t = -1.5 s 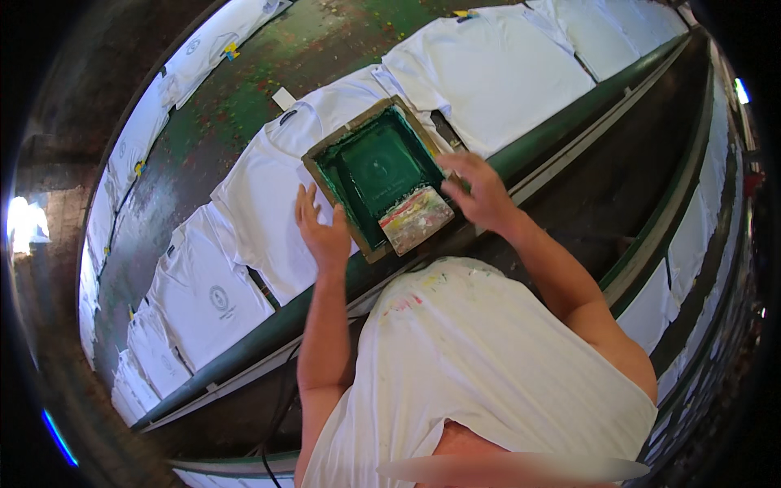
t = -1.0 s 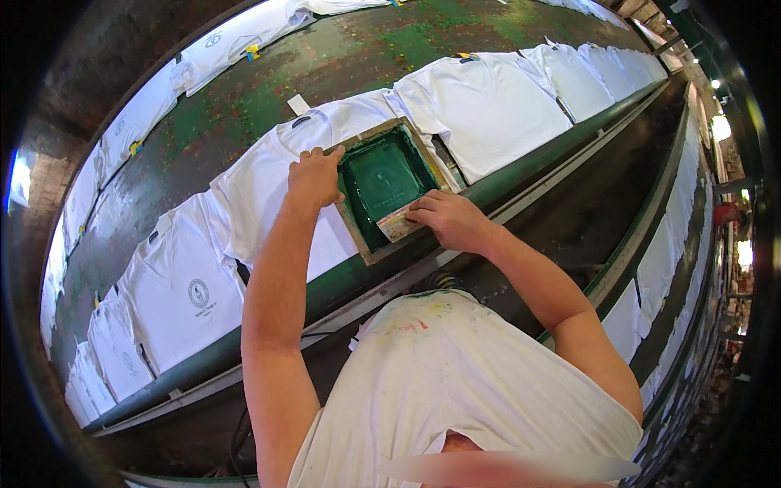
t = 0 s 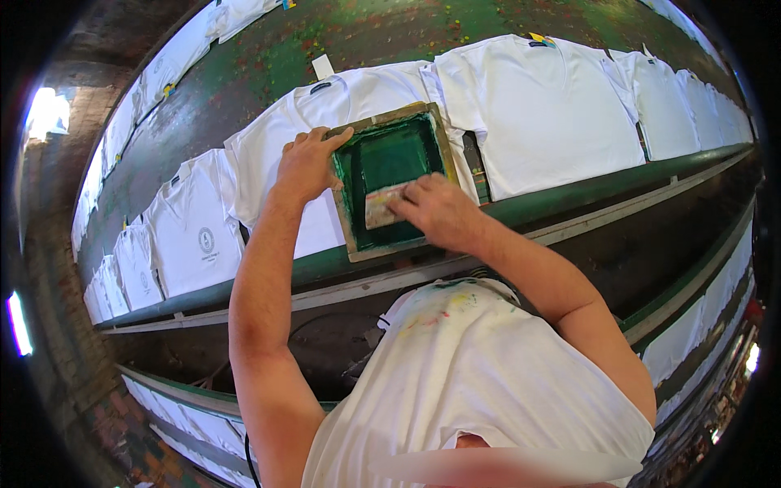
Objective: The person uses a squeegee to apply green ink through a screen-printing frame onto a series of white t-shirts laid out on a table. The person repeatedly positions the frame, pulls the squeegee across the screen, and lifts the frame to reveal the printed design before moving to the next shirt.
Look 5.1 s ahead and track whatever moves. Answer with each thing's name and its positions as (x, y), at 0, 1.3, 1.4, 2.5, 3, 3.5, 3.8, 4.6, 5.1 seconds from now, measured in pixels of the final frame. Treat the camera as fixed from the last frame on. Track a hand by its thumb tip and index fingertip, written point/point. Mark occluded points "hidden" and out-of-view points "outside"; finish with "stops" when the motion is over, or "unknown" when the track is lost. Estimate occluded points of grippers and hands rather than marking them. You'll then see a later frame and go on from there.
wooden screen-printing frame with green ink: (393, 181) (393, 185) (393, 185) (445, 158) (608, 149) (596, 136) (595, 134) stops
paint-stained squeegee: (395, 205) (405, 236) (406, 236) (629, 179) stops
left hand: (335, 186)/(351, 130) (337, 185)/(325, 138) (339, 186)/(325, 144) (393, 197)/(387, 178) (576, 168)/(581, 150) (570, 160)/(574, 145) (567, 159)/(571, 145) (559, 156)/(560, 145) (555, 153)/(547, 131)
right hand: (413, 214)/(396, 203) (425, 247)/(403, 233) (425, 248)/(404, 234) (509, 184)/(507, 155) (639, 171)/(634, 155) (629, 156)/(626, 140) (625, 156)/(624, 138) (616, 157)/(620, 136) (638, 166)/(639, 145)

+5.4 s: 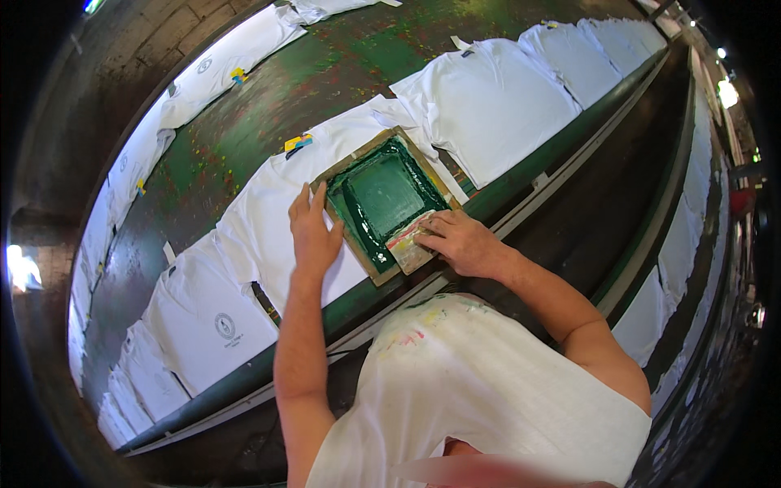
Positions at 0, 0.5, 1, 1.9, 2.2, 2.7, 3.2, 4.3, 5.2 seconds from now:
wooden screen-printing frame with green ink: (387, 201) (388, 204) (390, 203) (389, 202) (388, 203) (386, 203) (385, 203) (545, 114) (534, 107)
paint-stained squeegee: (415, 242) (412, 222) (369, 184) (362, 180) (383, 210) (409, 248) (568, 138) stops
left hand: (338, 222)/(321, 184) (344, 220)/(339, 170) (337, 227)/(333, 173) (336, 228)/(333, 174) (336, 230)/(334, 173) (339, 227)/(315, 201) (356, 244)/(347, 223) (529, 143)/(527, 126) (519, 136)/(517, 125)
right hand: (440, 255)/(421, 239) (432, 215)/(416, 213) (392, 180)/(373, 177) (385, 175)/(364, 173) (407, 203)/(384, 200) (435, 247)/(410, 242) (449, 201)/(440, 176) (577, 117)/(568, 109) (562, 115)/(555, 101)

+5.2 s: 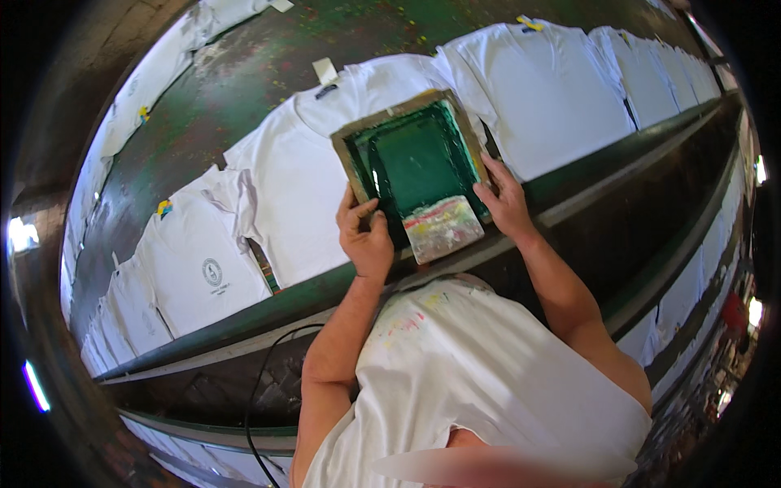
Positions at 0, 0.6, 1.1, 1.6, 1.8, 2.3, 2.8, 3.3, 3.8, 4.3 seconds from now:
paint-stained squeegee: (443, 229) (443, 229) (435, 227) (434, 209) (431, 186) (404, 153) (430, 223) (399, 138) (428, 216) (409, 150)
left hand: (379, 214)/(374, 201) (374, 214)/(372, 203) (359, 193)/(341, 157) (359, 178)/(368, 123) (359, 178)/(367, 125) (347, 185)/(356, 129) (344, 190)/(351, 131) (350, 186)/(357, 130) (349, 182)/(357, 125) (354, 178)/(328, 137)
right hand: (474, 185)/(480, 156) (473, 184)/(479, 156) (459, 244)/(448, 216) (465, 207)/(443, 201) (461, 182)/(439, 176) (431, 154)/(408, 147) (448, 225)/(432, 218) (427, 138)/(399, 134) (454, 217)/(427, 212) (440, 150)/(411, 147)

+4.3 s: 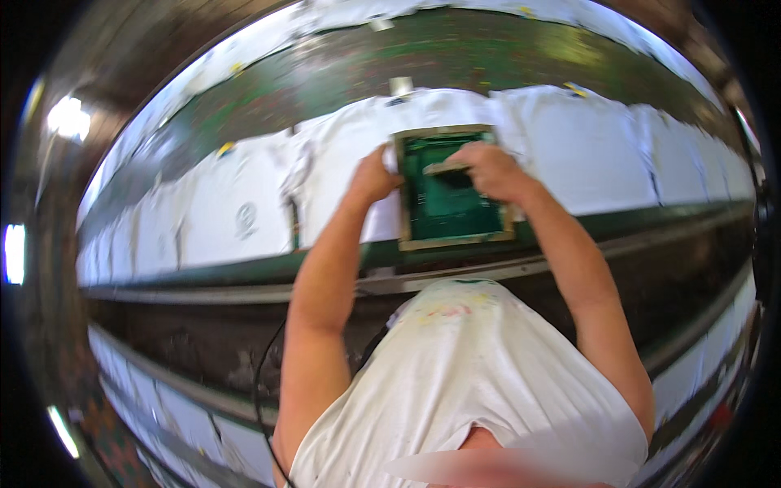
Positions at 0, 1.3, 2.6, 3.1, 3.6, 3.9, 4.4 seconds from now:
wooden screen-printing frame with green ink: (453, 187) (453, 184) (626, 222) (657, 205) (616, 182) (614, 174) (611, 171)
paint-stained squeegee: (449, 166) (633, 213) stops
left hand: (397, 180)/(386, 141) (413, 208)/(417, 187) (603, 224)/(601, 215) (636, 209)/(646, 198) (589, 202)/(597, 190) (588, 197)/(594, 186) (585, 194)/(589, 185)
right hand: (474, 172)/(451, 163) (512, 208)/(511, 183) (650, 270)/(647, 256) (679, 239)/(675, 230) (643, 211)/(640, 200) (640, 202)/(639, 189) (636, 202)/(635, 187)

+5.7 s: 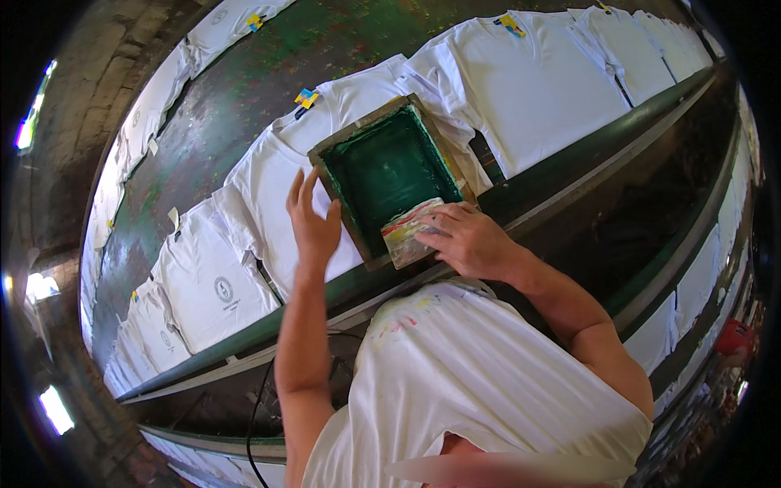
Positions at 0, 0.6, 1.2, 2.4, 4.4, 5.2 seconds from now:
wooden screen-printing frame with green ink: (394, 179) (391, 184) (389, 185) (396, 184) (393, 189) (509, 118)
paint-stained squeegee: (415, 233) (429, 170) (444, 138) (368, 154) (630, 121) (630, 121)
left hand: (336, 206)/(315, 170) (342, 185)/(341, 140) (345, 183)/(346, 138) (332, 205)/(329, 149) (354, 218)/(348, 197) (436, 166)/(431, 151)
right hand: (440, 245)/(420, 229) (444, 192)/(441, 176) (439, 163)/(447, 157) (395, 146)/(368, 146) (456, 192)/(451, 163) (547, 134)/(537, 106)

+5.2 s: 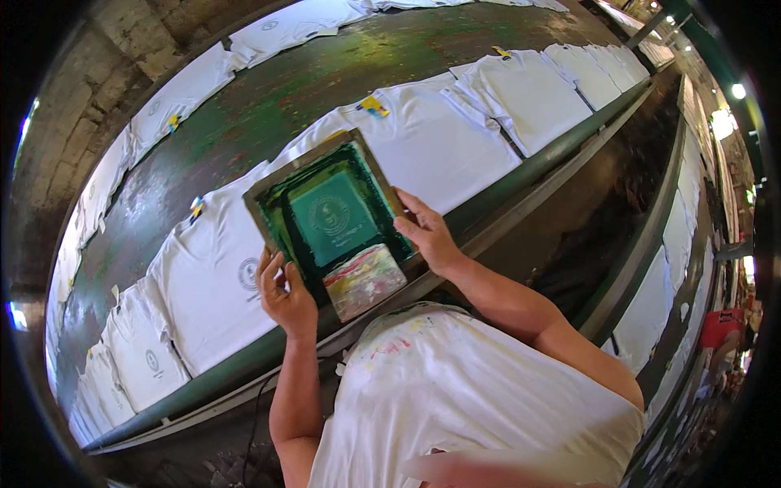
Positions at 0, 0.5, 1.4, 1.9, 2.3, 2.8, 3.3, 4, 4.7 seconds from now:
wooden screen-printing frame with green ink: (332, 220) (467, 171) (443, 164) (442, 163) (444, 160) (443, 164) (448, 164) (433, 170) (441, 168)
paint-stained squeegee: (364, 281) (364, 281) (364, 281) (364, 281) (364, 281) (469, 189) (445, 149) (469, 193) (440, 153)
left hand: (289, 267)/(281, 254) (440, 206)/(437, 187) (417, 200)/(413, 189) (413, 202)/(411, 193) (409, 200)/(398, 185) (395, 176)/(390, 128) (398, 177)/(393, 129) (388, 185)/(384, 134) (392, 181)/(387, 133)
right hand: (395, 220)/(392, 190) (521, 169)/(513, 157) (495, 167)/(487, 148) (489, 169)/(486, 150) (493, 163)/(489, 145) (493, 190)/(476, 182) (462, 140)/(446, 140) (486, 190)/(471, 189) (462, 147)/(443, 148)

